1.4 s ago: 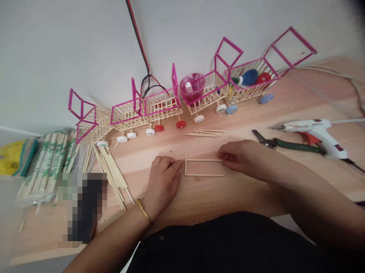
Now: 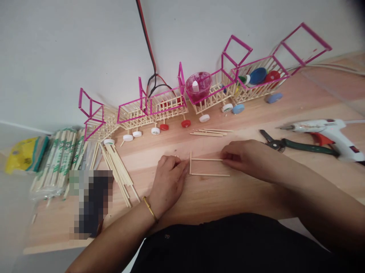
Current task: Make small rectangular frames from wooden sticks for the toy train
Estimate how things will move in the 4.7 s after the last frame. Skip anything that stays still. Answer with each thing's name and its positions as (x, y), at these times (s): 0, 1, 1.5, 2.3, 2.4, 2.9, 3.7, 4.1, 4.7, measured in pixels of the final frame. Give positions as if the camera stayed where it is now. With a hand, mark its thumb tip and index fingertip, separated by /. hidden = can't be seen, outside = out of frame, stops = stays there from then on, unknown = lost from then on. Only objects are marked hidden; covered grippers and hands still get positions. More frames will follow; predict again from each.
wooden stick frame: (208, 167) (208, 167) (208, 167) (208, 167) (208, 167) (208, 167) (216, 166) stops
short wooden stick: hidden hidden hidden (179, 162) (179, 162) (207, 183) (232, 168) (229, 167) (230, 166)
left hand: (186, 170)/(191, 162) (186, 171)/(192, 162) (185, 170)/(190, 163) (180, 168)/(180, 155) (180, 167)/(180, 156) (205, 189)/(208, 172) (216, 172)/(217, 160) (217, 175)/(217, 174) (215, 175)/(214, 176)
right hand: (226, 160)/(225, 162) (224, 158)/(224, 162) (232, 151)/(230, 151) (234, 156)/(233, 159) (231, 155)/(231, 157) (225, 177)/(222, 179) (238, 168)/(246, 177) (232, 165)/(241, 171) (233, 166)/(240, 174)

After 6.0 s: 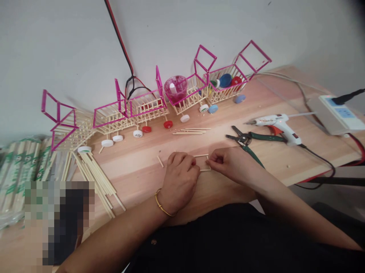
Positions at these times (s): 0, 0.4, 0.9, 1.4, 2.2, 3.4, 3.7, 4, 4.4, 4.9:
wooden stick frame: (200, 163) (200, 163) (195, 164) stops
left hand: (197, 171)/(197, 174) (197, 171)/(197, 174) (189, 162)/(189, 158) (169, 162)/(170, 158) (172, 165)/(173, 165) (173, 167)/(173, 168) (173, 165)/(174, 165) (173, 165)/(176, 158) (173, 166)/(177, 158) (174, 165)/(179, 158)
right hand: (210, 160)/(217, 167) (210, 160)/(217, 167) (214, 169)/(208, 152) (212, 169)/(207, 155) stops

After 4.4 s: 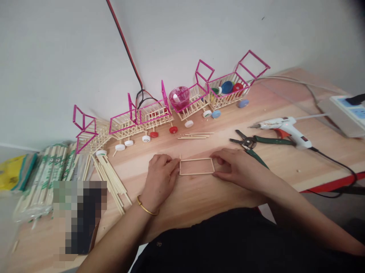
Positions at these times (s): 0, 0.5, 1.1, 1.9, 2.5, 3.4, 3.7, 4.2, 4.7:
left hand: (177, 168)/(181, 161) (178, 167)/(184, 161) (184, 171)/(190, 162) (176, 164)/(177, 164) (177, 168)/(177, 170) (177, 167)/(177, 168) (177, 168)/(177, 169) (177, 172)/(178, 173) (179, 176)/(177, 176)
right hand: (216, 171)/(211, 160) (215, 172)/(211, 159) (220, 162)/(218, 162) (215, 156)/(214, 157) (198, 162)/(197, 161) (207, 153)/(205, 153) (223, 162)/(222, 164) (219, 171)/(213, 170) (211, 175)/(209, 173)

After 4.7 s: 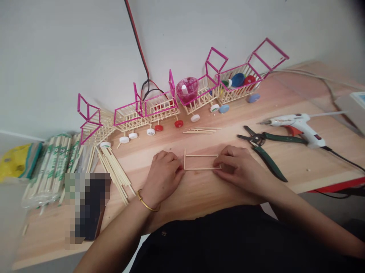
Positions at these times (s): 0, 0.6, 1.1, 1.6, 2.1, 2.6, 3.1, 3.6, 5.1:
left hand: (183, 170)/(182, 171) (183, 169)/(182, 170) (184, 169)/(182, 170) (183, 169)/(182, 171) (193, 170)/(195, 170) (196, 172)/(204, 171) (198, 169)/(203, 170) (199, 170)/(203, 170) (182, 164)/(184, 165)
right hand: (217, 170)/(215, 168) (216, 169)/(216, 170) (216, 169)/(215, 170) (216, 169)/(215, 169) (229, 161)/(225, 165) (223, 163)/(216, 166) (222, 162)/(217, 165) (221, 162)/(216, 164) (220, 169)/(218, 156)

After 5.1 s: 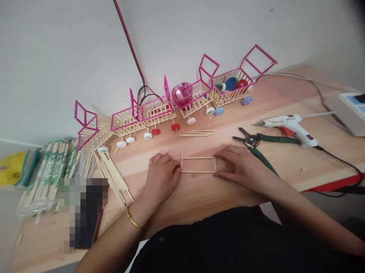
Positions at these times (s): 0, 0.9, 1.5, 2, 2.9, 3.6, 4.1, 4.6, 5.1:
left hand: (180, 167)/(181, 168) (179, 165)/(179, 167) (180, 159)/(183, 156) (177, 156)/(179, 154) (180, 164)/(181, 163) (181, 164)/(181, 164) (180, 168)/(178, 171) (179, 165)/(178, 166) (180, 164)/(181, 164)
right hand: (216, 171)/(214, 158) (216, 172)/(213, 159) (219, 172)/(214, 159) (219, 171)/(216, 158) (221, 163)/(221, 165) (218, 169)/(218, 160) (218, 172)/(216, 159) stops

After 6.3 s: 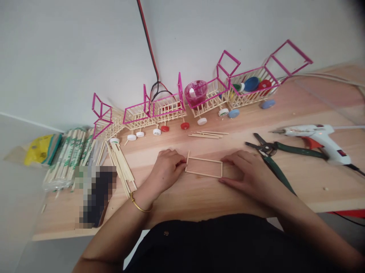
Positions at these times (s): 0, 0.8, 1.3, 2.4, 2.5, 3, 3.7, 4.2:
left hand: (187, 164)/(187, 164) (186, 164)/(187, 165) (185, 163)/(185, 163) (186, 165)/(188, 163) (186, 165)/(189, 163) (186, 165)/(188, 163) (165, 145)/(166, 151) (176, 152)/(169, 161)
right hand: (222, 176)/(222, 162) (223, 176)/(223, 162) (222, 177)/(223, 162) (223, 176)/(223, 163) (223, 176)/(223, 163) (223, 176)/(223, 162) (227, 171)/(228, 160) (235, 163)/(235, 163)

